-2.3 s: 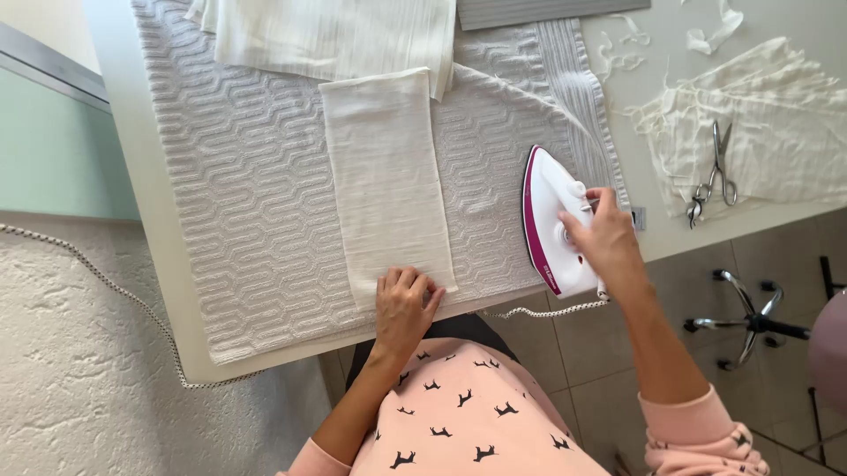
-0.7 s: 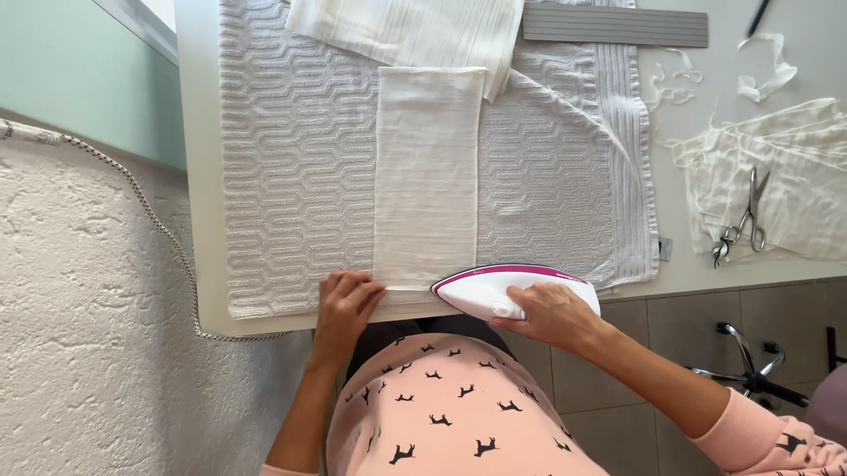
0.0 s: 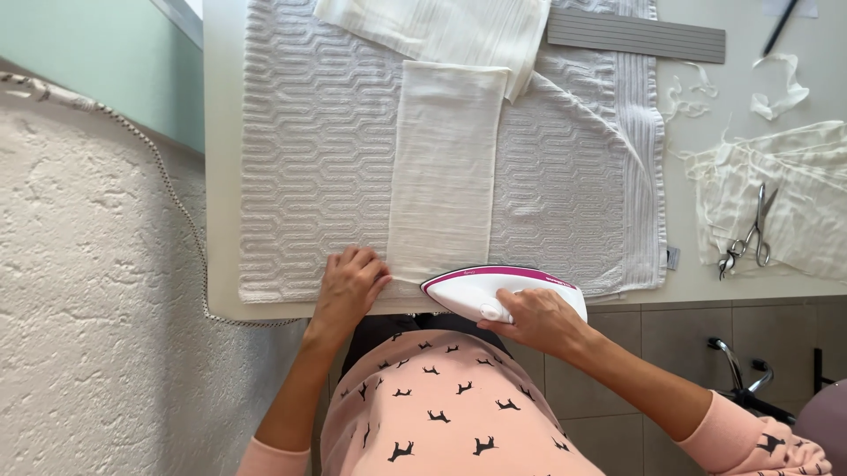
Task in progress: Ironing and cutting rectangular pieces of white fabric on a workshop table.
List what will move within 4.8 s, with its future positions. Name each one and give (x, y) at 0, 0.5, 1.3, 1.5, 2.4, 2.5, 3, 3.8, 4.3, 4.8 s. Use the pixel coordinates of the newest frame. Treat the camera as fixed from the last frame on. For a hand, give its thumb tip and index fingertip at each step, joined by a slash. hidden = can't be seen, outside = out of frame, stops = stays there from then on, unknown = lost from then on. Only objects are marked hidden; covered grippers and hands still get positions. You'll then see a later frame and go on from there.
white and magenta iron: (503, 294) (479, 288) (450, 284) (448, 286) (517, 311) (526, 311) (512, 298) (444, 277) (487, 296) (561, 294)
left hand: (391, 276)/(384, 278) (383, 272)/(373, 274) (323, 239)/(321, 223) (319, 240)/(322, 223) (388, 301)/(393, 273) (388, 301)/(394, 273) (390, 300)/(395, 271) (346, 283)/(329, 255) (391, 304)/(391, 269) (447, 299)/(458, 288)
right hand: (484, 325)/(509, 310) (455, 316)/(482, 303) (419, 305)/(447, 294) (418, 307)/(446, 294) (496, 321)/(521, 319) (505, 324)/(530, 322) (490, 320)/(514, 309) (409, 299)/(440, 286) (463, 307)/(490, 300) (543, 293)/(578, 313)

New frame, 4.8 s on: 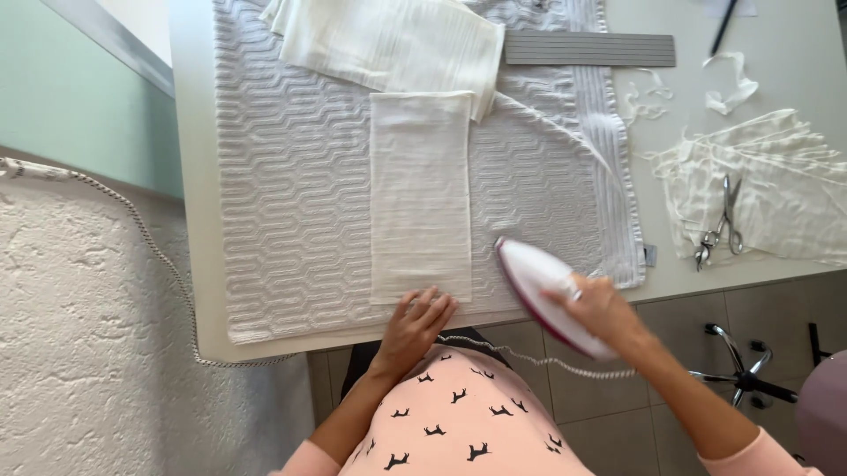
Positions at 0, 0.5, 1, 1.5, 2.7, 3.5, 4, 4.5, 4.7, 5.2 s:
white and magenta iron: (556, 296) (575, 257) (591, 247) stops
hemmed white fabric rectangle: (421, 197) (421, 197) (423, 197) (425, 199) (393, 69) (417, 43) stops
thin white fabric rectangle: (761, 188) (761, 188) (761, 188) (761, 188) (761, 188) (761, 188) (761, 188) (798, 196) outside (764, 190)
metal scissors: (723, 221) (723, 221) (723, 221) (723, 221) (723, 221) (716, 198) (806, 283) (777, 322) outside outside
left hand: (445, 314)/(455, 302) (457, 302)/(461, 301) (440, 279)/(444, 274) (477, 288)/(482, 278) outside (596, 73)/(609, 70) (686, 174)/(718, 184) (817, 157)/(803, 165) outside outside
right hand: (538, 296)/(574, 313) (570, 240)/(597, 218) (446, 273)/(452, 268) (480, 290)/(463, 289) (517, 51)/(516, 60) (702, 205)/(715, 208) (785, 271)/(765, 268) (763, 306)/(743, 306) outside outside

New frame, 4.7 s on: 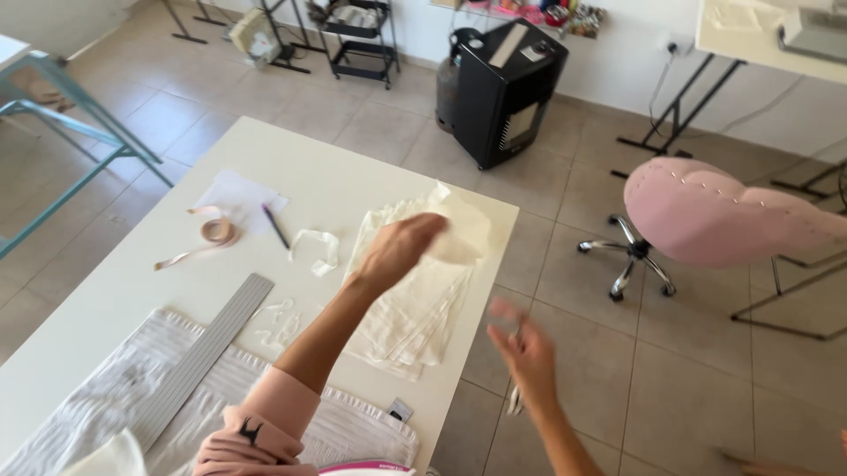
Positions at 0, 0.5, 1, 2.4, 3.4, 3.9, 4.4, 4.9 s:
thin white fabric rectangle: (450, 231) (329, 403) (263, 375) outside outside stops
metal scissors: (513, 370) (358, 335) (307, 332) outside outside outside (312, 442) (379, 332)
left hand: (440, 237)/(449, 222) (267, 314)/(267, 310) (195, 307)/(199, 311) outside outside outside (237, 451)/(238, 453) (196, 438)/(193, 421)
right hand: (490, 333)/(495, 306) (331, 315)/(349, 313) (286, 303)/(303, 307) outside outside outside (347, 467)/(308, 431) (405, 338)/(373, 322)

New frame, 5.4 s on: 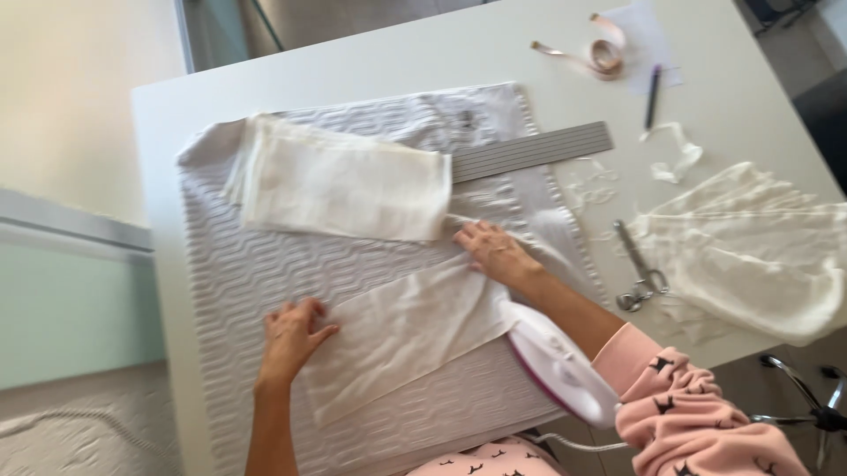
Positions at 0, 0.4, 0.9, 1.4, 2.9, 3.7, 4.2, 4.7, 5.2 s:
white and magenta iron: (561, 364) (561, 364) (561, 364) (561, 364) (386, 369) (437, 343) (434, 322) (431, 306) (289, 380)
thin white fabric rectangle: (404, 331) (399, 322) (351, 345) (361, 367) (349, 372) stops
left hand: (336, 332)/(322, 318) (310, 337)/(309, 326) (246, 408)/(252, 400) (259, 447)/(259, 451) (346, 358)/(328, 327) (355, 351)/(333, 323) unknown
right hand: (472, 265)/(460, 240) (476, 247)/(474, 243) (470, 352)/(456, 346) (481, 363)/(470, 363) (380, 362)/(398, 369) (436, 333)/(454, 342) unknown

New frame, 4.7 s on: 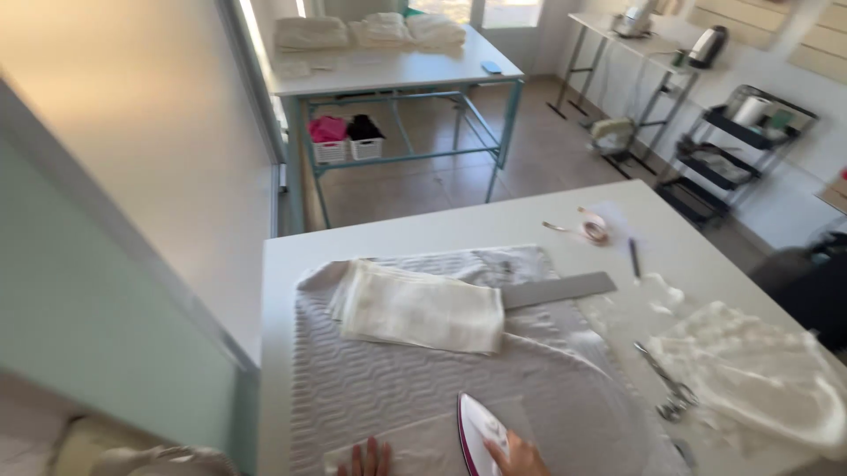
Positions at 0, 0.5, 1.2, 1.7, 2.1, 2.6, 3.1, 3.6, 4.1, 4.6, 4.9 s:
white and magenta iron: (483, 436) outside outside outside (522, 455) (614, 448) (625, 448) stops
thin white fabric rectangle: (423, 447) (423, 447) (423, 447) (423, 447) (423, 447) (423, 447) (423, 447) (463, 472) outside outside outside
left hand: (389, 460)/(372, 432) outside outside outside/(375, 458) outside/(370, 453) (429, 454)/(413, 420) (510, 428)/(501, 412) (523, 413)/(536, 399) (531, 404)/(537, 408) (523, 407)/(532, 411) (528, 456)/(549, 456)
right hand: (486, 449)/(496, 436) (364, 473)/(382, 470) outside outside (521, 439)/(538, 457) (611, 435)/(630, 434) (549, 462)/(556, 438) outside/(546, 475) outside outside outside

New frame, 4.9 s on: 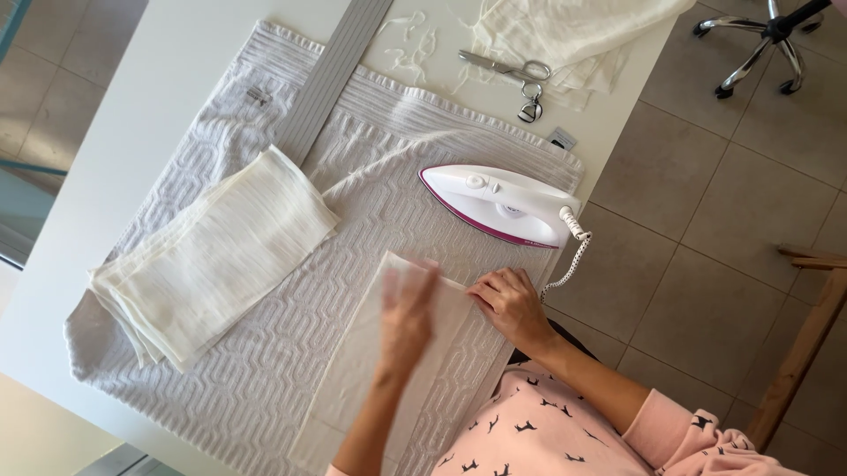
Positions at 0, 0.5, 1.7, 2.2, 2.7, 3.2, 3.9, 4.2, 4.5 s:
white and magenta iron: (498, 205) (492, 199) (518, 309) (490, 295) (482, 290) (457, 278) (449, 264) (446, 262) (468, 275)
left hand: (422, 292)/(439, 273) (455, 311)/(465, 284) (433, 297)/(428, 263) (378, 256)/(376, 249) (388, 240)/(381, 247) (380, 245)/(367, 237) (375, 292)/(360, 251) (383, 287)/(370, 251) (387, 280)/(377, 246)
right hand: (473, 291)/(472, 292) (503, 231)/(503, 202) (516, 325)/(541, 319) (485, 309)/(508, 301) (475, 304)/(500, 296) (440, 291)/(470, 282) (428, 267)/(458, 257) (430, 267)/(458, 255) (453, 282)/(481, 271)

